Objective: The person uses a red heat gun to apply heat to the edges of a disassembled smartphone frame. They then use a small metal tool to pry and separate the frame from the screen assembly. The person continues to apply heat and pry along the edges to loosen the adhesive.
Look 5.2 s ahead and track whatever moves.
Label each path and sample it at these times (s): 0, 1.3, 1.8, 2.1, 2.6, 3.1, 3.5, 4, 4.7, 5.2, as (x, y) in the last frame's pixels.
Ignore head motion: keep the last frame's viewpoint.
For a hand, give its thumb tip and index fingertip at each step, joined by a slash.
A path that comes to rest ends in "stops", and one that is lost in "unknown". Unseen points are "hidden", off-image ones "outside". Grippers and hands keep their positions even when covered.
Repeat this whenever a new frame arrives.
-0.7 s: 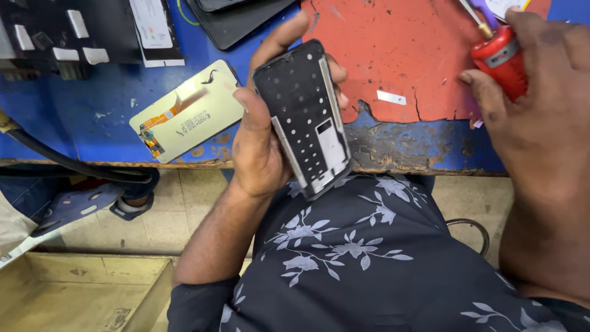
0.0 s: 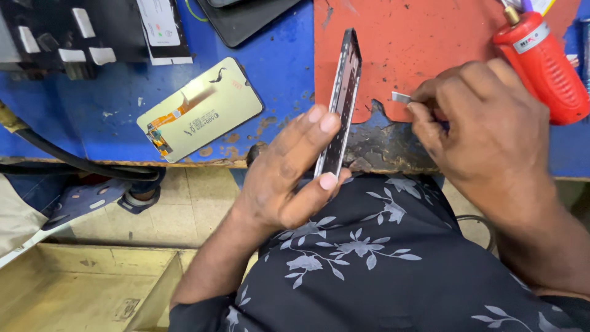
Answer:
black smartphone frame: (339, 109) (365, 69) stops
small metal blade: (403, 98) outside outside outside outside outside outside (392, 4) (389, 14) (393, 6)
left hand: (346, 169)/(326, 169) (357, 145)/(374, 126) (358, 145)/(374, 125) (360, 145)/(375, 126) stops
right hand: (414, 111)/(426, 106) (409, 20)/(400, 17) (407, 20)/(402, 15) (406, 24)/(404, 17) (407, 31)/(403, 21) (404, 25)/(404, 18) (402, 27)/(402, 19) (405, 33)/(402, 22) (393, 35)/(403, 29) (402, 41)/(401, 29)

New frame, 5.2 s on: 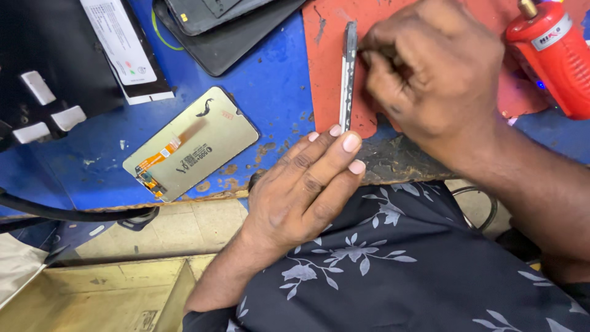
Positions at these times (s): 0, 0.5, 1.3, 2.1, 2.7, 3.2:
black smartphone frame: (347, 99) (346, 95) (342, 99) (343, 89) (346, 83) (346, 81)
small metal blade: (360, 51) (358, 51) (353, 81) (353, 71) (356, 66) (357, 55)
left hand: (352, 173)/(355, 162) (352, 173)/(354, 160) (349, 171)/(352, 161) (342, 164)/(355, 150) (332, 157)/(341, 132) (326, 152)/(344, 125)
right hand: (383, 62)/(379, 52) (380, 61)/(379, 52) (371, 82)/(374, 75) (371, 71)/(373, 63) (376, 66)/(377, 56) (374, 67)/(376, 57)

